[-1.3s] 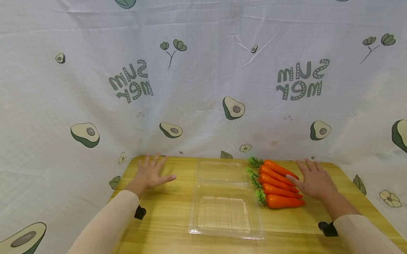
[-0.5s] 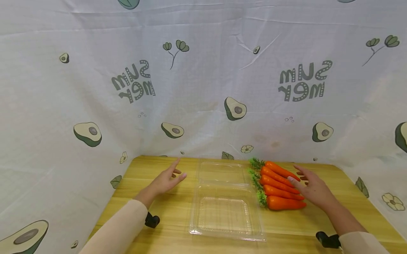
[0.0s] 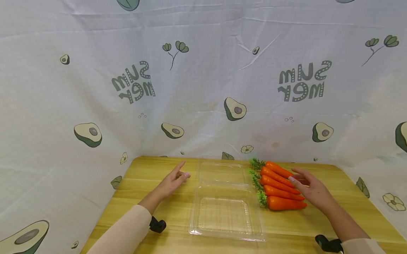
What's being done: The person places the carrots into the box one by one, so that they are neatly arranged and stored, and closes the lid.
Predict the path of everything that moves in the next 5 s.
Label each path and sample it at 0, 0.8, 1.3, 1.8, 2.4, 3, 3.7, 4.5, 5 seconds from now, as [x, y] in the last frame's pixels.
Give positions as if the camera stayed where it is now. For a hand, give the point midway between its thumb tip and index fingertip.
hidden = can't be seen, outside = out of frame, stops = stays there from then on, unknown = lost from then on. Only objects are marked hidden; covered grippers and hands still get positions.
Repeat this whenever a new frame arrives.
orange toy carrot: [284, 204] [284, 204] [281, 204] [281, 204] [285, 203] [280, 198] [264, 199] [254, 202] [248, 204]
left hand: [194, 168] [203, 176] [206, 179] [208, 182] stops
right hand: [300, 175] [289, 200] [286, 206] [285, 208] [293, 206] [288, 203] [270, 203] [260, 204] [253, 207]

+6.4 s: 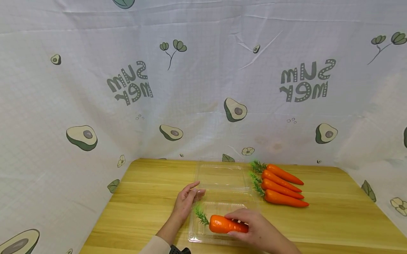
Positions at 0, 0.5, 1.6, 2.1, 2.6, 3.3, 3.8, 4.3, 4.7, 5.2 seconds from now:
orange toy carrot: [228, 226] [224, 230] [222, 232] [227, 234] stops
orange toy carrot: [284, 200] [284, 200] [284, 200] [284, 200] [284, 200] [280, 197] [280, 200] [285, 192] [284, 191] [275, 189]
right hand: [232, 229] [228, 233] [227, 232] [248, 204] [276, 193] [288, 200] [289, 203] [296, 197] [293, 195] [282, 194]

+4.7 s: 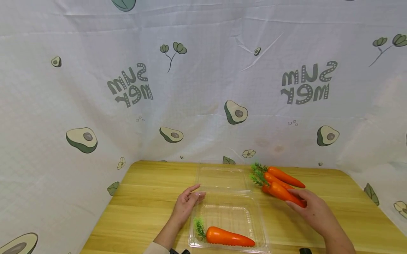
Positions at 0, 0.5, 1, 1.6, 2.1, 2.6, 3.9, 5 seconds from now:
orange toy carrot: [286, 195] [276, 193] [263, 195] [253, 200] [241, 207] [233, 215] [232, 223] [232, 223]
right hand: [295, 198] [284, 197] [272, 200] [260, 204] [249, 211] [239, 219] [248, 212] [283, 189]

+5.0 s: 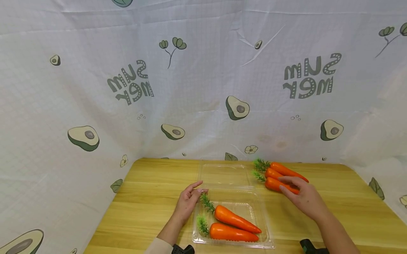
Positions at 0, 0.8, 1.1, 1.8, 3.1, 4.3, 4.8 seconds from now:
orange toy carrot: [280, 186] [278, 185] [279, 185] [278, 186] [273, 179] [251, 188] [245, 192]
right hand: [286, 185] [290, 184] [288, 188] [288, 191] [283, 184] [261, 193] [255, 197]

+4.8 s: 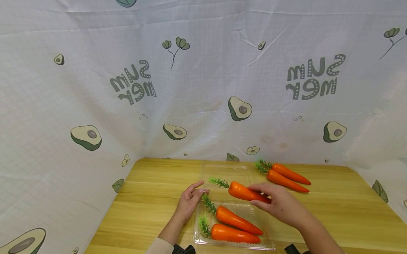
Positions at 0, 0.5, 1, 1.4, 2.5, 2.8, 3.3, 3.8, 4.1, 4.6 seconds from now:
orange toy carrot: [247, 193] [242, 198] [238, 201] [236, 203] [233, 206] [233, 207] [235, 209] stops
right hand: [257, 199] [251, 202] [246, 205] [243, 209] [240, 211] [241, 213] [243, 208] [256, 192] [266, 186] [280, 181]

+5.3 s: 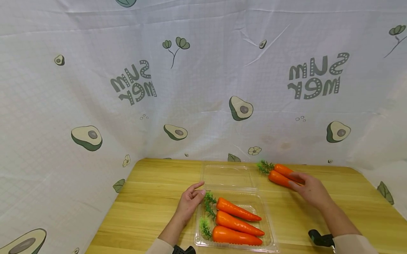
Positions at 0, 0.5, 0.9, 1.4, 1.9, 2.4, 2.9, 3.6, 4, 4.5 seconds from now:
orange toy carrot: [283, 181] [284, 179] [283, 179] [283, 180] [284, 180] [283, 178] [279, 176] [269, 180] [263, 184] [257, 190]
right hand: [296, 180] [299, 183] [300, 185] [299, 187] [299, 186] [297, 184] [293, 183] [282, 187] [277, 191] [270, 198]

